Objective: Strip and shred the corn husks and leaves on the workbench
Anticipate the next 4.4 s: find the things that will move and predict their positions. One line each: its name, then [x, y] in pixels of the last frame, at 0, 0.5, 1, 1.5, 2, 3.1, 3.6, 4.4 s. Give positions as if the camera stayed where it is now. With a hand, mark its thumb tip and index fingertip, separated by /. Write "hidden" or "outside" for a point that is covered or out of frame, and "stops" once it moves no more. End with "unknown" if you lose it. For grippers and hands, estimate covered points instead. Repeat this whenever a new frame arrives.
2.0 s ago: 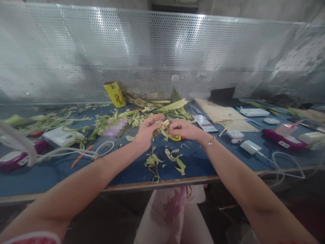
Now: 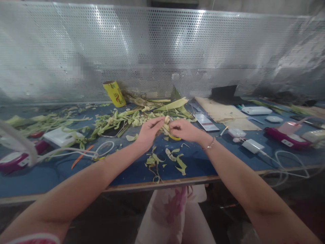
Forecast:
pale corn husk bundle: [166, 126] [166, 128] [167, 130] [165, 126] [165, 126] [165, 131] [163, 132] [162, 133]
left hand: [164, 122]/[166, 119] [166, 123]/[166, 113] [167, 127]/[167, 112] [165, 126]/[166, 111] [168, 127]/[166, 111] [164, 119]/[162, 120] [163, 119]/[160, 121] [166, 121]/[165, 124]
right hand: [173, 131]/[178, 134] [174, 134]/[178, 136] [177, 139]/[182, 137] [167, 125]/[172, 127] [167, 120]/[170, 126] [165, 121]/[172, 128] [166, 123]/[170, 128] [163, 125]/[167, 130]

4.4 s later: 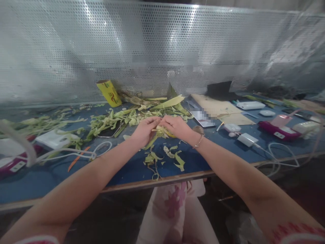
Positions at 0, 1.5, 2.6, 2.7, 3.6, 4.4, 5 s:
pale corn husk bundle: [159, 131] [163, 125] [165, 123] [165, 124] [162, 128] [160, 129] [159, 130]
left hand: [162, 119]/[161, 122] [162, 120]/[158, 120] [166, 130]/[160, 123] [166, 130]/[161, 124] [162, 127]/[158, 129] [165, 122]/[157, 128] [163, 125]/[152, 128]
right hand: [160, 124]/[164, 128] [166, 115]/[171, 121] [169, 119]/[170, 122] [168, 119]/[170, 123] [166, 124]/[173, 128] [161, 121]/[172, 126] [162, 123]/[171, 128]

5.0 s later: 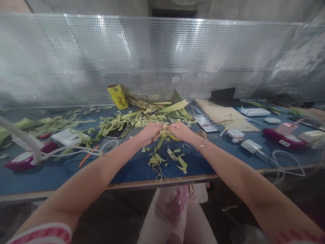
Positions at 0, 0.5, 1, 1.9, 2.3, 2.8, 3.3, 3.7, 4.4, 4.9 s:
left hand: [168, 128]/[158, 131] [161, 123]/[158, 128] [161, 123]/[159, 128] [167, 127]/[163, 124] [166, 126]/[165, 127] [168, 128]/[165, 127] [168, 128]/[165, 128] [167, 128]/[162, 125] [168, 131]/[168, 130] [165, 127]/[167, 128]
right hand: [167, 126]/[175, 131] [170, 124]/[176, 128] [173, 124]/[175, 129] [168, 130]/[169, 125] [169, 130]/[168, 130] [170, 129]/[169, 126] stops

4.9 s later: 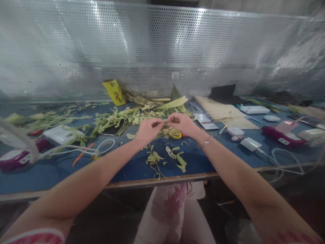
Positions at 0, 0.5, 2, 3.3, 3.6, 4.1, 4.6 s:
left hand: [164, 125]/[166, 125] [165, 126]/[166, 127] [166, 128]/[162, 130] [163, 119]/[161, 124] [164, 119]/[162, 125] [165, 121]/[160, 129] [165, 121]/[161, 128]
right hand: [167, 125]/[167, 123] [167, 125]/[167, 123] [170, 125]/[164, 128] [169, 119]/[169, 120] [169, 123]/[170, 124] [167, 121]/[177, 126] [172, 122]/[180, 125]

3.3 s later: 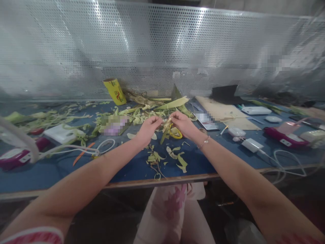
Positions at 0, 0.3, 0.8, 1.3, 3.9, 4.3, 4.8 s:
pale corn husk bundle: [167, 129] [167, 130] [167, 131] [168, 130] [167, 120] [166, 123] [156, 117]
left hand: [164, 119]/[162, 124] [165, 119]/[163, 125] [166, 121]/[161, 129] [166, 121]/[161, 128] [165, 122]/[161, 125] [169, 124]/[165, 126] [160, 121]/[155, 122]
right hand: [170, 119]/[169, 120] [170, 123]/[171, 124] [168, 121]/[178, 126] [173, 122]/[181, 125] [172, 115]/[176, 119] [170, 120]/[171, 124] [176, 127]/[179, 127]

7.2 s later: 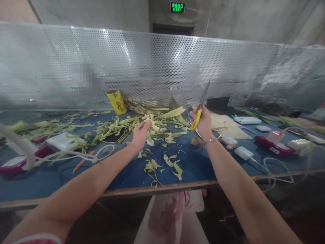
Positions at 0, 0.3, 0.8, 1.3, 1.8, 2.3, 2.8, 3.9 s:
pale corn husk bundle: [149, 123] [153, 124] [148, 121] [155, 123] [150, 121] [160, 127] [163, 132] [166, 140]
scissors with yellow and red handles: [201, 107] [202, 107] [220, 103] [191, 111] [179, 121] [173, 124] [176, 123] [172, 124]
left hand: [149, 122]/[148, 131] [153, 124]/[151, 133] [148, 123]/[148, 130] [155, 124]/[156, 130] [152, 122]/[150, 131] [163, 130]/[160, 138] [162, 130]/[161, 128] [168, 134]/[163, 137]
right hand: [192, 113]/[196, 105] [195, 111]/[201, 103] [205, 107]/[220, 100] [185, 114]/[185, 111] [172, 125]/[175, 121] [164, 130]/[170, 119] [166, 128]/[170, 120] [165, 132]/[165, 125]

